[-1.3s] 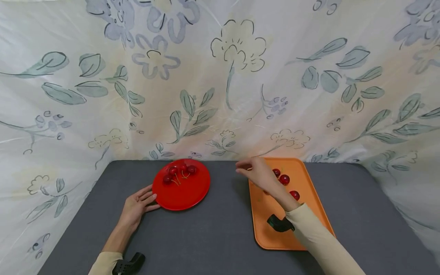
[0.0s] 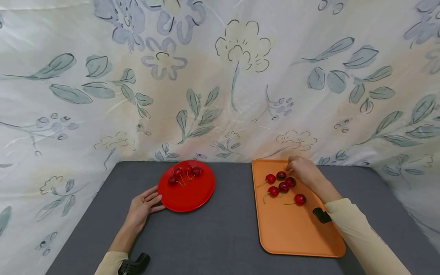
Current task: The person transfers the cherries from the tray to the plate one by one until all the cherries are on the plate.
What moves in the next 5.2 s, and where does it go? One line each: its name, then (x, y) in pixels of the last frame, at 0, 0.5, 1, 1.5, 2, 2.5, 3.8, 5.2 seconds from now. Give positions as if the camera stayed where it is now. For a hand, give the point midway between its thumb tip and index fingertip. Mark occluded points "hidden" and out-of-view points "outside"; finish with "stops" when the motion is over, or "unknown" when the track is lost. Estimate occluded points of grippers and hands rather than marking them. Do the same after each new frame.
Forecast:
dark red cherry: (281, 176) (280, 173) (277, 165) (265, 153) (248, 155) (220, 165) (201, 171) (201, 171)
right hand: (290, 175) (288, 174) (286, 165) (271, 160) (251, 163) (224, 172) (203, 177) (235, 165)

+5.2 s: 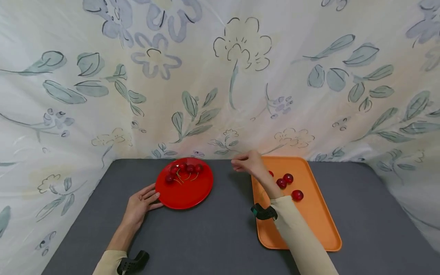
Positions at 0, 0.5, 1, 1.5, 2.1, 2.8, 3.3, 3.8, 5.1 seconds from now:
red cherry: (271, 189) (271, 189) (270, 186) (268, 184) (262, 175) (221, 180) (199, 172) (184, 173) (184, 173)
right hand: (233, 162) (257, 177) (262, 198) (266, 197) (269, 187) (232, 190) (206, 185) (192, 184) (191, 183)

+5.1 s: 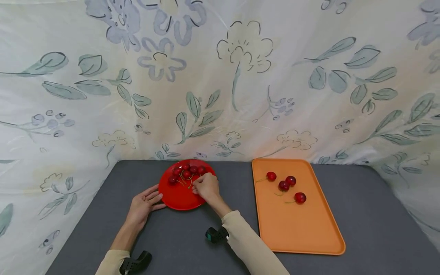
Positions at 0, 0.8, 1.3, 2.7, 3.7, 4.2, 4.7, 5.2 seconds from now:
red cherry: (271, 176) (271, 176) hidden (269, 174) (236, 160) (218, 163) (202, 170) (195, 178)
right hand: (193, 184) (238, 165) (255, 174) (260, 181) (233, 173) (215, 178) (202, 184) (195, 192)

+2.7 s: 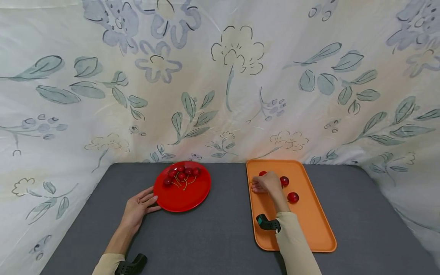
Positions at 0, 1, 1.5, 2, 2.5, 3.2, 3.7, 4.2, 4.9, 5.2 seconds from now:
red cherry: (263, 174) (231, 160) (213, 163) (197, 170) (190, 178) stops
right hand: (254, 180) (228, 173) (210, 178) (198, 184) (190, 192) (193, 192) (210, 175) (245, 164) (289, 185) (291, 191)

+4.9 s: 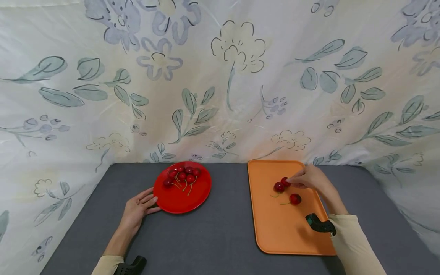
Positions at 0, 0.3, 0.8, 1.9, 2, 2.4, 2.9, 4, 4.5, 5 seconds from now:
dark red cherry: (285, 182) (285, 182) (284, 179) (277, 165) (273, 163) (259, 161) (236, 164) (189, 178) (180, 182) (179, 183)
right hand: (292, 184) (294, 190) (289, 190) (282, 171) (278, 169) (265, 168) (241, 171) (193, 184) (184, 188) (184, 188)

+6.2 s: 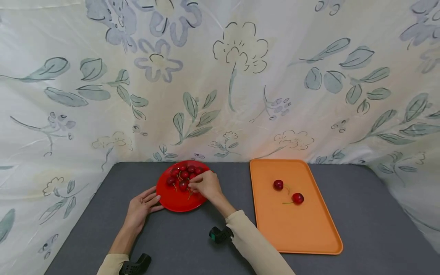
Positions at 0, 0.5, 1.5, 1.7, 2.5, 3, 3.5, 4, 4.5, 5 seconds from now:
dark red cherry: (278, 185) (278, 185) (278, 185) (278, 185) (277, 176) (264, 172) (243, 170) (223, 176) (203, 178) (191, 183)
right hand: (190, 184) (206, 164) (287, 177) (289, 183) (286, 179) (276, 175) (253, 175) (232, 181) (212, 183) (199, 186)

